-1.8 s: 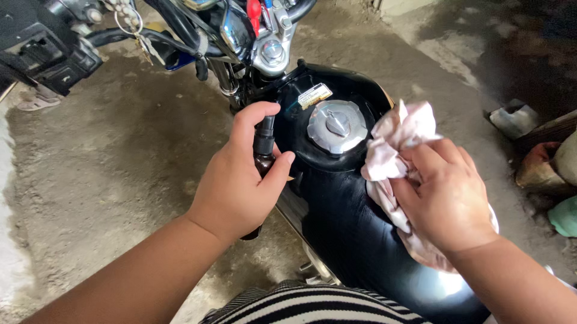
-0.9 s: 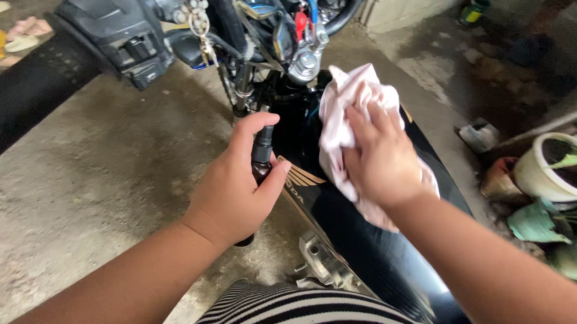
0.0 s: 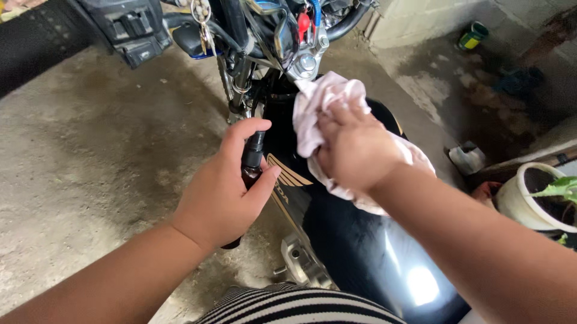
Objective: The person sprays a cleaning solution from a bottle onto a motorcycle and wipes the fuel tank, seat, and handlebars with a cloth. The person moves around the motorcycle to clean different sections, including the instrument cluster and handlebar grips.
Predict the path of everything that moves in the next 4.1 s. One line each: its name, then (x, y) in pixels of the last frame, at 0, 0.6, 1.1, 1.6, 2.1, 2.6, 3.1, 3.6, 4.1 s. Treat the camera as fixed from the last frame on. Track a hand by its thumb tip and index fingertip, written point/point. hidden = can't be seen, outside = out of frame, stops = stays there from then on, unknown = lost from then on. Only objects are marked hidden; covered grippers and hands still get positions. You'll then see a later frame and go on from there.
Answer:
brown spray bottle with white label: (249, 181) (263, 192) (267, 198) (262, 202) (258, 205) (246, 204) (231, 200) (219, 198) (235, 201)
pale pink cloth with straps: (343, 135) (378, 188) (343, 139) (410, 158) (356, 187) (416, 174) (366, 56) (397, 178) (408, 149)
left hand: (275, 173)/(264, 125) (289, 184)/(274, 136) (293, 188)/(278, 139) (287, 189)/(270, 141) (284, 194)/(267, 145) (273, 191)/(254, 144) (257, 189)/(236, 142) (245, 184)/(222, 139) (259, 190)/(239, 143)
right hand: (322, 155)/(321, 118) (384, 226)/(366, 190) (338, 141)/(338, 114) (409, 116)/(410, 119) (326, 215)/(350, 186) (414, 147)/(421, 156) (398, 3)/(403, 1) (380, 197)/(396, 155) (393, 145)/(408, 139)

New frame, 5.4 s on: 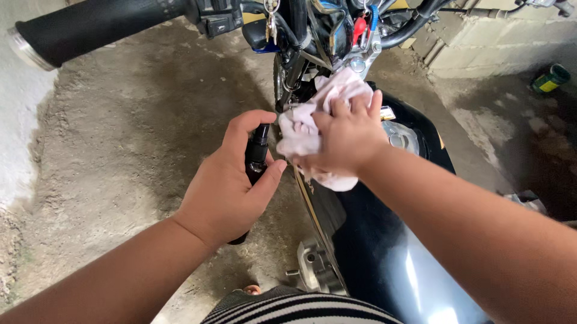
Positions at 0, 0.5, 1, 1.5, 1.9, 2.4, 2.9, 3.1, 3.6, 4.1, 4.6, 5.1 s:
brown spray bottle with white label: (253, 175) (267, 168) (287, 161) (295, 159) (252, 152) (227, 159) (225, 164) (225, 163) (237, 154) (254, 151) (283, 165) (313, 169)
pale pink cloth with straps: (325, 126) (351, 218) (392, 251) (337, 230) (302, 153) (289, 191) (290, 128) (293, 129) (300, 139) (324, 176) (321, 173) (415, 238)
left hand: (281, 167)/(269, 119) (295, 161)/(289, 113) (306, 150)/(308, 120) (312, 154)/(314, 125) (274, 145)/(268, 99) (245, 155)/(238, 111) (244, 157)/(236, 117) (244, 155)/(234, 114) (260, 148)/(253, 107) (276, 148)/(272, 104) (304, 164)/(303, 119) (338, 170)/(341, 115)
right hand: (300, 169)/(319, 114) (368, 288)/(355, 234) (407, 303)/(398, 271) (358, 296)/(335, 267) (313, 205)/(302, 152) (315, 231)/(303, 212) (287, 148)/(280, 141) (286, 138)/(280, 127) (311, 175)/(314, 150) (338, 250)/(328, 183) (325, 240)/(319, 182) (381, 295)/(420, 235)

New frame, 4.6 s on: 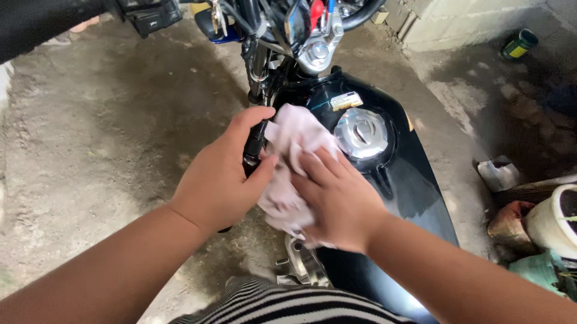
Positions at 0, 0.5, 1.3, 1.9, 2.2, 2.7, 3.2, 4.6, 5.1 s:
brown spray bottle with white label: (250, 167) (280, 169) (334, 192) (388, 214) (379, 209) (329, 192) (332, 198) (344, 253) (288, 228)
pale pink cloth with straps: (296, 167) (396, 220) (435, 213) (500, 242) (496, 237) (536, 226) (486, 197) (549, 238) (415, 252)
left hand: (272, 163)/(265, 116) (307, 165)/(301, 108) (352, 196)/(367, 141) (389, 223)/(407, 194) (383, 221)/(397, 190) (363, 187)/(354, 139) (406, 177)/(384, 159) (405, 211)/(378, 202) (327, 170)/(311, 172)
right hand: (308, 234)/(295, 177) (368, 280)/(400, 216) (424, 211)/(434, 221) (490, 235)/(488, 235) (483, 233)/(484, 232) outside/(526, 182) (519, 207)/(473, 170) outside/(573, 203) (361, 270)/(423, 203)

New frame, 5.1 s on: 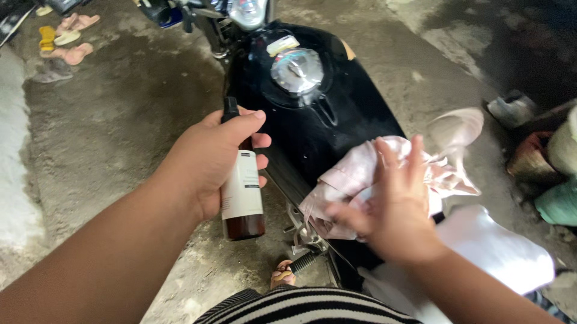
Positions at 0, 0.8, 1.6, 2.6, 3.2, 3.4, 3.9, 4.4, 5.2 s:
brown spray bottle with white label: (241, 173) (254, 157) (275, 153) (321, 149) hidden hidden hidden (286, 62) (246, 85)
pale pink cloth with straps: (379, 184) (380, 167) (379, 88) (397, 195) (396, 193) (400, 193) (406, 195) (409, 150) (305, 41)
left hand: (263, 111)/(258, 121) (281, 104)/(279, 109) (313, 110)/(302, 110) (346, 103)/(326, 74) (358, 86)/(387, 57) (367, 57)/(384, 27) (338, 27)/outside (313, 69)/(308, 11) (267, 83)/(255, 29)
right hand: (329, 211)/(381, 136) (338, 192)/(393, 117) (363, 82)/(367, 81) (353, 253)/(385, 159) (351, 243)/(384, 156) (355, 246)/(385, 161) (358, 248)/(390, 168) (390, 136)/(397, 140) (292, 53)/(306, 30)

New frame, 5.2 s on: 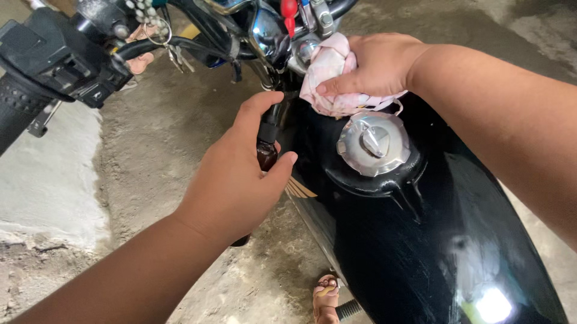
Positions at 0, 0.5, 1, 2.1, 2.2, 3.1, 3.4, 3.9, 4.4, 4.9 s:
brown spray bottle with white label: (264, 164) (286, 168) (297, 171) (354, 186) (350, 186) (329, 197) (329, 192) (331, 193) (324, 189) (333, 191)
pale pink cloth with straps: (338, 76) (407, 130) (424, 173) (432, 168) (415, 162) (408, 163) (389, 243) (413, 158) (390, 204) (452, 261)
left hand: (290, 161)/(275, 91) (317, 164)/(306, 95) (328, 174)/(319, 109) (393, 181)/(387, 107) (387, 181)/(380, 111) (362, 190)/(354, 123) (359, 184)/(355, 120) (357, 194)/(352, 130) (352, 184)/(346, 120) (364, 187)/(360, 120)
right hand: (322, 97)/(340, 59) (385, 138)/(434, 104) (393, 218)/(435, 126) (407, 183)/(438, 149) (372, 196)/(439, 134) (372, 202)/(434, 120) outside/(348, 258) (369, 186)/(429, 118) (398, 285)/(361, 200) (415, 316)/(470, 221)

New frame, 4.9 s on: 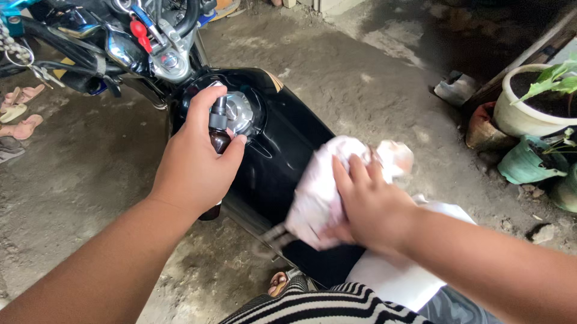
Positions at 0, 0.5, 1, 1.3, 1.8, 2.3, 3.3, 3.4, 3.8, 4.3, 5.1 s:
brown spray bottle with white label: (218, 147) (205, 158) (194, 195) (180, 192) (154, 168) (152, 168) (135, 167) (138, 164) (149, 167) (162, 158) (188, 149)
pale pink cloth with straps: (335, 187) (311, 160) (279, 189) (273, 143) (249, 170) (282, 116) (228, 163) (239, 161) (295, 122) (305, 190) (268, 132)
left hand: (241, 139)/(220, 89) (228, 149)/(203, 100) (218, 187)/(191, 138) (204, 181)/(179, 131) (177, 161)/(154, 112) (173, 164)/(152, 115) (156, 158)/(129, 110) (158, 158)/(132, 112) (169, 160)/(144, 113) (184, 151)/(162, 103) (207, 144)/(191, 95)
right hand: (322, 238)/(340, 155) (289, 206)/(318, 126) (285, 254)/(243, 205) (267, 184)/(258, 119) (232, 228)/(219, 162) (277, 153)/(276, 101) (209, 205)/(206, 150) (236, 212)/(225, 151) (278, 144)/(302, 112) (295, 261)/(297, 173) (250, 170)/(281, 97)

